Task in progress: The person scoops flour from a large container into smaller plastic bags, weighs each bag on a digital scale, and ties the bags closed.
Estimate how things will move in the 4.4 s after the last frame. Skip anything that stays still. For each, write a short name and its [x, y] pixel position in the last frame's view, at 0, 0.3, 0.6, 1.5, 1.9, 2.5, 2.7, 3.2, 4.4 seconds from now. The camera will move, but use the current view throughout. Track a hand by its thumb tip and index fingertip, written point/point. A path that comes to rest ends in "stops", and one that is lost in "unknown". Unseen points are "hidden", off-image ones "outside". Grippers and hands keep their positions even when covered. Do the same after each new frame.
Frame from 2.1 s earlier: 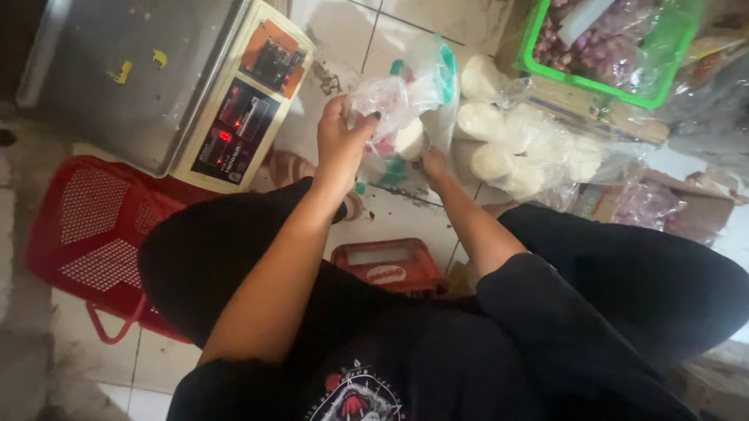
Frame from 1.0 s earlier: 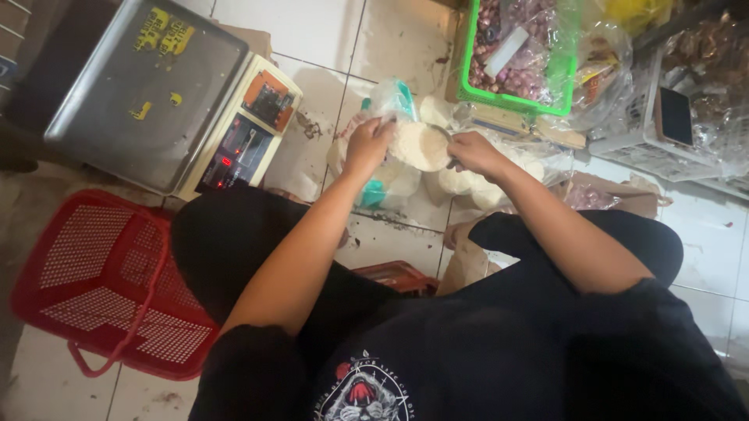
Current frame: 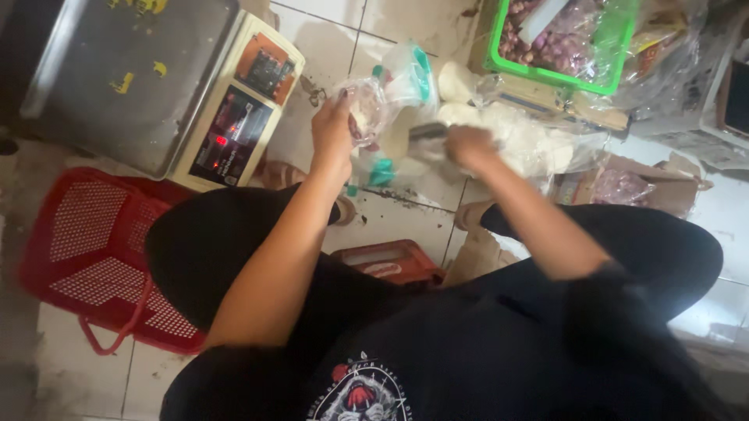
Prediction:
metal scoop: [428, 140] [408, 130] [409, 132] [415, 147] [444, 123] [392, 98] [415, 67] [412, 133] [407, 135]
small clear plastic bag of flour: [362, 115] [361, 112] [363, 109] [377, 113] [391, 116] [381, 115] [370, 108] stops
left hand: [349, 100]/[357, 105] [346, 99]/[356, 99] [352, 97]/[360, 96] [373, 89]/[379, 85] [390, 91]/[391, 104] [370, 80]/[380, 65] [350, 78]/[360, 70] [340, 94]/[353, 95] [357, 83]/[367, 84]
right hand: [450, 144]/[457, 144] [422, 132]/[430, 124] [402, 142]/[417, 123] [434, 161]/[428, 150] [476, 133]/[466, 125] [401, 77]/[410, 66] [433, 79]/[453, 67] [419, 139]/[426, 130] [425, 151]/[419, 143]

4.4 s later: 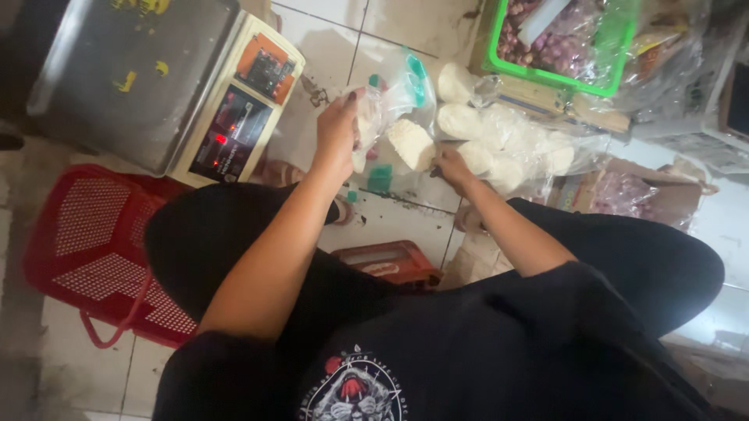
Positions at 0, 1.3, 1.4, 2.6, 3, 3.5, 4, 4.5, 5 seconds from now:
metal scoop: [413, 145] [436, 121] [442, 136] [401, 156] [426, 148] [422, 110] [396, 96] [434, 160] [418, 146]
left hand: [356, 97]/[366, 98] [357, 90]/[372, 95] [347, 98]/[361, 94] [350, 99]/[361, 95] [357, 94]/[370, 93] [373, 87]/[385, 90] [373, 77]/[380, 96] [339, 94]/[342, 92] [336, 97]/[348, 96]
right hand: [431, 161]/[425, 152] [472, 107]/[476, 106] [473, 130]/[477, 130] [409, 157]/[407, 141] [444, 163]/[439, 155] [463, 105]/[454, 101] [425, 92]/[435, 89] [455, 162]/[458, 157] [421, 145]/[421, 129]

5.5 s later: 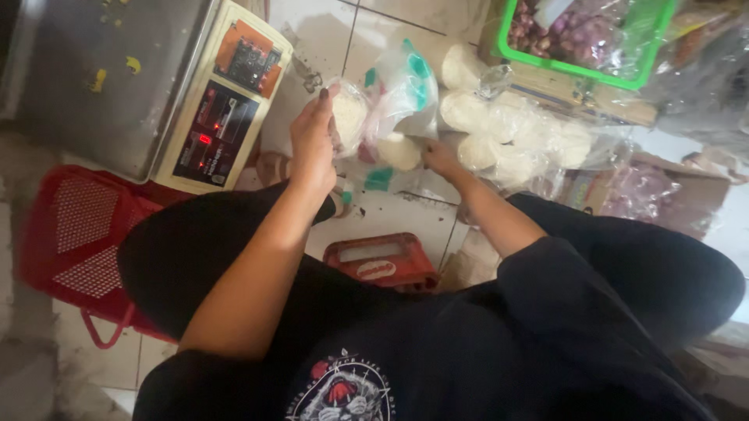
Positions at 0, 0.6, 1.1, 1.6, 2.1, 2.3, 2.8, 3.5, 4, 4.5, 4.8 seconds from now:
metal scoop: [400, 151] [448, 111] [382, 93] [444, 145] [422, 134] [402, 150] [394, 149] [437, 114] [427, 97] [432, 89] [408, 97]
small clear plastic bag of flour: [348, 117] [372, 124] [357, 131] [345, 120] [363, 105] [366, 102] [366, 116] [367, 124] [371, 120] [380, 125] [388, 126]
left hand: [327, 95]/[341, 90] [364, 81]/[380, 81] [356, 74]/[372, 75] [330, 93]/[343, 84] [334, 103]/[349, 101] [338, 101]/[351, 99] [346, 100]/[360, 97] [364, 82]/[376, 85] [371, 73]/[387, 81] [379, 63]/[393, 73] [381, 65]/[397, 65]
right hand: [420, 153]/[411, 144] [485, 120]/[475, 113] [398, 84]/[414, 72] [457, 140]/[462, 135] [423, 138]/[423, 124] [415, 154]/[414, 144] [407, 156]/[402, 146] [473, 126]/[464, 116] [468, 97]/[456, 91] [478, 69]/[483, 71] [427, 76]/[440, 62]

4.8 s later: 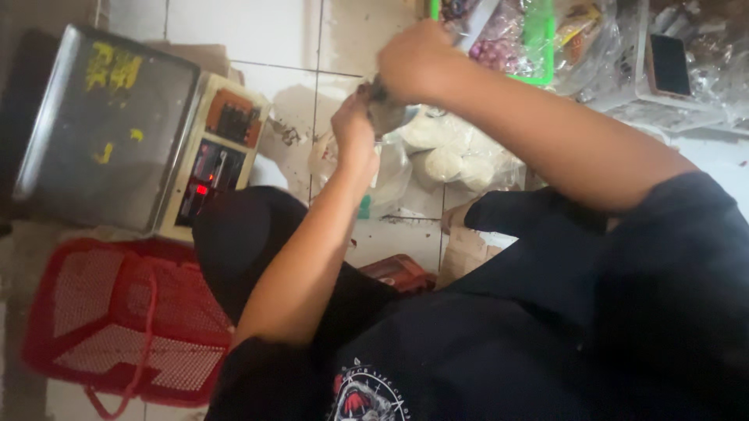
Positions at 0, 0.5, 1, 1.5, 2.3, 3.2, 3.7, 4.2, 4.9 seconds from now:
metal scoop: [389, 110] [476, 154] [459, 167] [461, 159] [457, 162] [442, 161] [390, 155] [371, 157] [373, 153]
small clear plastic bag of flour: [377, 131] [389, 81] [390, 4] [394, 50] stops
large white and teal plastic flour sack: [380, 170] [380, 170] [380, 170] [380, 170] [381, 143] [368, 135] [368, 126] [365, 123] [361, 122]
left hand: [362, 89]/[375, 90] [358, 51]/[367, 47] outside [373, 40]/[378, 43] [387, 122]/[354, 75] [345, 110]/[342, 108] [337, 117]/[324, 103] [340, 123]/[333, 112] [340, 117]/[316, 101]
right hand: [402, 90]/[410, 79] [514, 142]/[518, 142] [482, 162]/[484, 148] [486, 155]/[486, 139] [481, 160]/[485, 151] [466, 164]/[466, 153] [401, 163]/[405, 156] [380, 161]/[385, 158] [398, 161]/[390, 160]

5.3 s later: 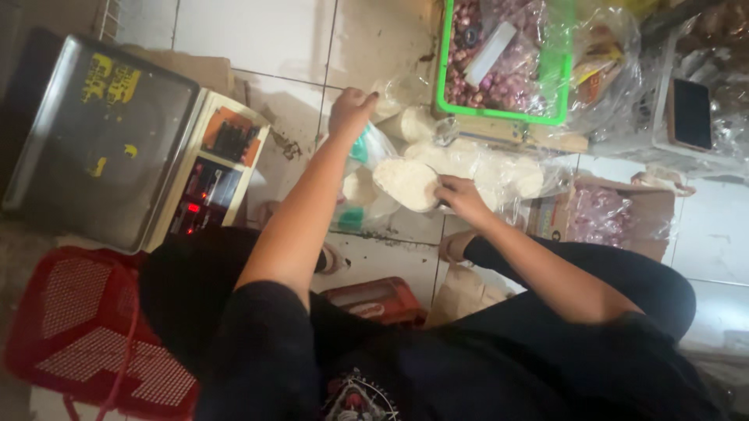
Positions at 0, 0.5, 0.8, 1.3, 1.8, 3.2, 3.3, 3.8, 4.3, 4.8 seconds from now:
metal scoop: [408, 184] [415, 186] [425, 182] [433, 170] [452, 136] [266, 38] [258, 38] [226, 53] [242, 85] [265, 104]
small clear plastic bag of flour: [396, 97] [396, 96] [395, 100] [366, 88] [314, 141] [122, 154] [98, 146] outside [56, 128] [63, 121]
left hand: [378, 95]/[361, 92] [377, 73]/[381, 80] [379, 67]/[384, 77] [346, 2]/[355, 6] [291, 77]/[308, 92] outside/[3, 41] outside outside [96, 81]/[112, 93] [147, 134]/[116, 120]
right hand: [438, 192]/[432, 185] [448, 192]/[439, 185] [452, 191]/[444, 184] [466, 186]/[457, 182] [489, 157]/[480, 152] [317, 25]/[312, 28] [309, 22]/[311, 29] [267, 42]/[271, 48] [284, 73]/[287, 79] [301, 96]/[303, 101]

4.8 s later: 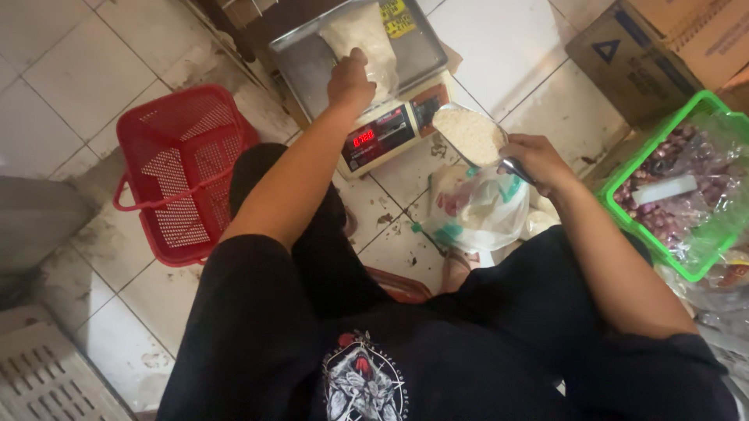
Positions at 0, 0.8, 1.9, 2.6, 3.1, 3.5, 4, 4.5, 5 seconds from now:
metal scoop: [472, 136] [464, 136] [374, 67] [377, 79] [390, 77] [397, 88] [382, 93] [373, 76] [383, 82]
small clear plastic bag of flour: [363, 47] [359, 51] [339, 39] [344, 39] [346, 42] [346, 42] [345, 45] [343, 40] [348, 39]
left hand: [369, 85]/[362, 62] [371, 103]/[351, 83] [349, 67]/[349, 76] [350, 71]/[345, 80] [353, 74]/[346, 81] [353, 80]/[346, 85] [348, 72]/[344, 79] [344, 64]/[340, 70] [348, 75]/[343, 77]
right hand: [503, 152]/[497, 154] [498, 150]/[492, 149] [397, 68]/[402, 78] [400, 76]/[403, 88] [416, 86]/[414, 95] [426, 98]/[423, 106] [407, 98]/[410, 109] [397, 68]/[403, 73] [404, 80]/[410, 84]

